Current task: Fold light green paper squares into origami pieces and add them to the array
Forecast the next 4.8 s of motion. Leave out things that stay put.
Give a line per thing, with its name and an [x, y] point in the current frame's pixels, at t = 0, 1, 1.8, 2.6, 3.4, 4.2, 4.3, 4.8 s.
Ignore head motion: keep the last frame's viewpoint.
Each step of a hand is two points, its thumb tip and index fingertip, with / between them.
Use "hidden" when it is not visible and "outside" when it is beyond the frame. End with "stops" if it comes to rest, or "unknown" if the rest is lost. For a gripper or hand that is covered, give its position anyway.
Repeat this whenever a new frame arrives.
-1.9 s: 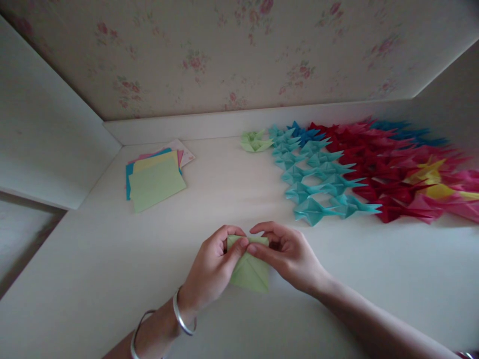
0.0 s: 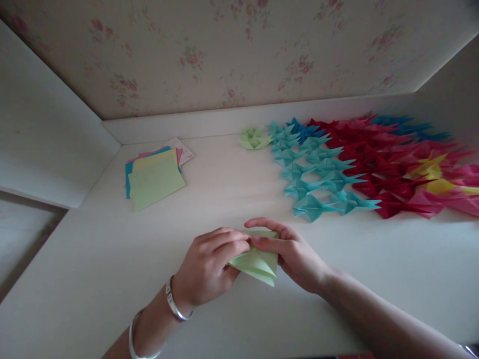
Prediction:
folded light green paper: [257, 258] [253, 257] [250, 248] [246, 238] [252, 243] [251, 245] [251, 245] [251, 249]
left hand: [240, 255]/[255, 252] [242, 256]/[245, 253] [244, 242]/[251, 225] [233, 224]/[241, 219] [240, 237]/[246, 238] [242, 237]/[245, 245] [241, 236]/[244, 249] [243, 242]/[245, 251]
right hand: [252, 239]/[247, 225] [268, 240]/[263, 245] [265, 232]/[262, 239] [256, 232]/[250, 229] [254, 236]/[252, 235] [252, 240]/[249, 246] [253, 240]/[249, 245] [252, 241]/[250, 252]

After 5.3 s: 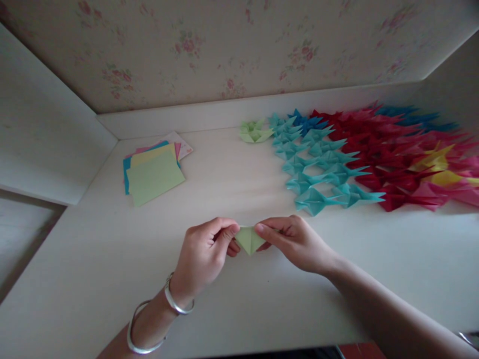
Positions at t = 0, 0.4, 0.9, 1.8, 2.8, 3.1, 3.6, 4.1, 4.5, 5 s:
folded light green paper: [249, 238] [242, 224] [242, 229] [249, 230] [239, 230] [240, 232] [243, 233] [246, 234] [239, 215] [243, 225]
left hand: [240, 229]/[241, 235] [242, 227]/[231, 230] [228, 213]/[224, 208] [237, 244]/[243, 219] [236, 224]/[238, 223] [235, 225]/[238, 218] [232, 229]/[246, 224] [230, 234]/[250, 240] [241, 228]/[245, 223] [242, 228]/[242, 210]
right hand: [256, 228]/[254, 248] [257, 230]/[246, 226] [268, 234]/[256, 222] [270, 212]/[265, 214] [257, 220]/[257, 227] [258, 220]/[257, 227] [261, 219]/[261, 227] [259, 221]/[255, 232] [260, 234]/[250, 226] [253, 244]/[247, 229]

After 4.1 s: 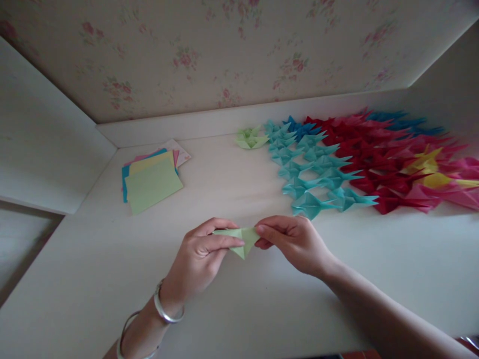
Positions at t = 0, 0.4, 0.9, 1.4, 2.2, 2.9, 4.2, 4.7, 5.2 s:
folded light green paper: [242, 240] [236, 221] [239, 231] [244, 239] [245, 235] [245, 247] [250, 247] [252, 244] [246, 249]
left hand: [227, 241]/[247, 246] [237, 235]/[241, 229] [239, 234]/[238, 216] [247, 240]/[252, 219] [244, 235]/[253, 221] [238, 231]/[241, 215] [252, 246]/[264, 231] [249, 247]/[259, 236] [242, 239]/[248, 219]
right hand: [255, 227]/[252, 238] [257, 240]/[246, 232] [249, 251]/[243, 235] [245, 250]/[241, 229] [245, 250]/[241, 228] [260, 239]/[244, 242] [252, 246]/[252, 234] [253, 249]/[250, 235] [256, 243]/[254, 231]

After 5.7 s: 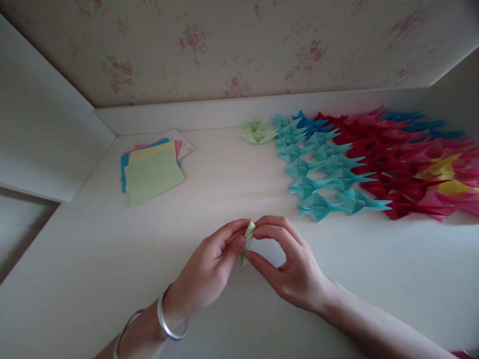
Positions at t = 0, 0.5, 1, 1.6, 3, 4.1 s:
folded light green paper: [248, 240] [251, 239] [250, 243] [258, 241] [256, 255] [250, 246]
left hand: [248, 238]/[255, 221] [255, 241]/[263, 221] [252, 240]/[252, 214] [253, 233]/[258, 229] [254, 239]/[254, 239] [245, 231]/[247, 217]
right hand: [253, 252]/[254, 240] [251, 252]/[247, 230] [258, 246]/[248, 232] [274, 245]/[271, 244] [269, 246]/[250, 240] [258, 232]/[249, 235]

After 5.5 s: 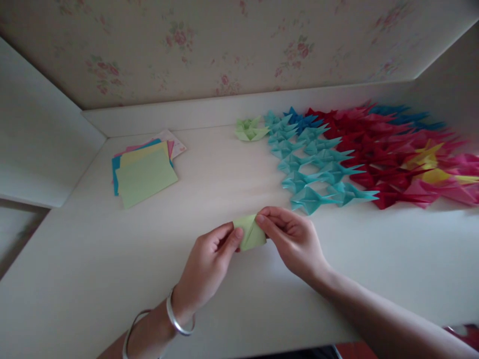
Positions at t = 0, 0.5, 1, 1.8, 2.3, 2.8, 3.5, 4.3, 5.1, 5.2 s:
folded light green paper: [249, 232] [246, 231] [249, 234] [251, 234] [252, 240] [251, 238] [242, 238] [235, 235] [250, 233] [252, 231]
left hand: [245, 231]/[245, 248] [238, 231]/[244, 241] [236, 230]/[240, 220] [244, 236]/[244, 220] [244, 236]/[246, 252] [242, 233]/[248, 237] [241, 232]/[242, 232] [232, 228]/[234, 234] [238, 239]/[244, 225] [240, 245]/[245, 226]
right hand: [258, 216]/[257, 226] [262, 216]/[253, 218] [257, 214]/[257, 236] [257, 215]/[255, 232] [256, 221]/[251, 235] [254, 220]/[251, 231] [251, 227]/[246, 220] [242, 231]/[239, 243] [262, 225]/[252, 221] [266, 227]/[253, 218]

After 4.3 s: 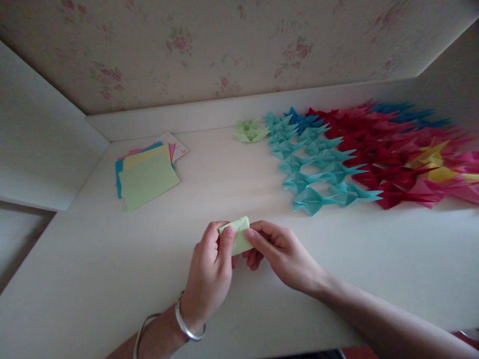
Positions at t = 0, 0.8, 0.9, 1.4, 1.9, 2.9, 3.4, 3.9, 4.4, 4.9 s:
folded light green paper: [237, 236] [251, 235] [252, 232] [249, 231] [250, 234] [258, 236] [242, 233] [249, 244] [252, 257] [251, 236]
left hand: [233, 230]/[235, 236] [239, 241]/[244, 227] [242, 247]/[246, 227] [237, 239]/[243, 228] [239, 239]/[246, 231] [248, 258]/[258, 225] [236, 232]/[243, 246] [242, 246]/[256, 248] [238, 257]/[244, 252] [234, 233]/[243, 237]
right hand: [243, 233]/[240, 245] [263, 226]/[253, 223] [267, 228]/[254, 219] [259, 248]/[252, 226] [258, 239]/[247, 232] [262, 216]/[262, 221] [255, 230]/[249, 237] [261, 238]/[250, 240] [268, 243]/[265, 245] [265, 235]/[253, 220]

